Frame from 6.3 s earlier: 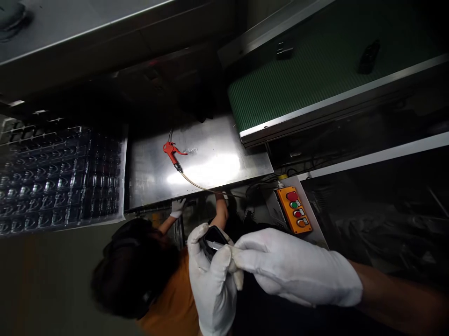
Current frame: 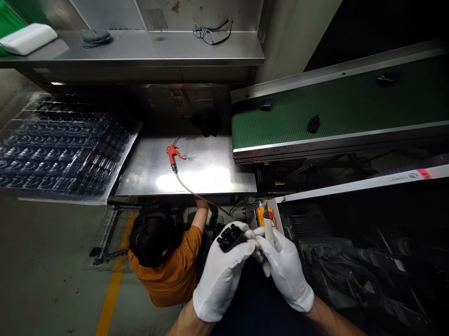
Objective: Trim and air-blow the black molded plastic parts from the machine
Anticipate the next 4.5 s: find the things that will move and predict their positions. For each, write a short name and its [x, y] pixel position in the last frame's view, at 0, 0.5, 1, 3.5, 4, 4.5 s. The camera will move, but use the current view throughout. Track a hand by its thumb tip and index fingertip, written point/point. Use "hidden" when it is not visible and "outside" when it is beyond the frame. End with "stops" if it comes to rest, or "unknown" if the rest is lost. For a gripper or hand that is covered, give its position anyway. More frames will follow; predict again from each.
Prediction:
black molded plastic part: [231, 238] [236, 242] [236, 238] [146, 221] [95, 240] [114, 232]
slim trimming knife: [269, 230] [279, 226] [286, 224] hidden [183, 198] [186, 192]
left hand: [255, 244]/[246, 232] [260, 244]/[252, 234] [264, 238]/[249, 227] [157, 220]/[157, 215] [105, 231]/[107, 234] [122, 225]/[123, 224]

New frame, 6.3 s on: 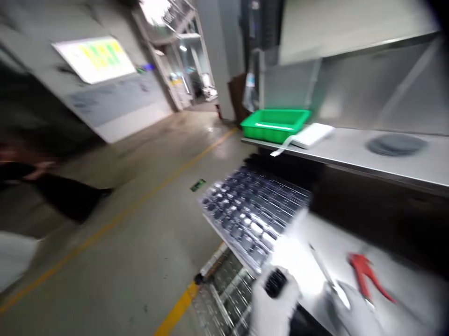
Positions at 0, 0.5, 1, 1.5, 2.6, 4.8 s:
black molded plastic part: [275, 283] outside outside outside outside outside
left hand: [283, 273]/[278, 265] outside/[433, 335] outside outside outside outside

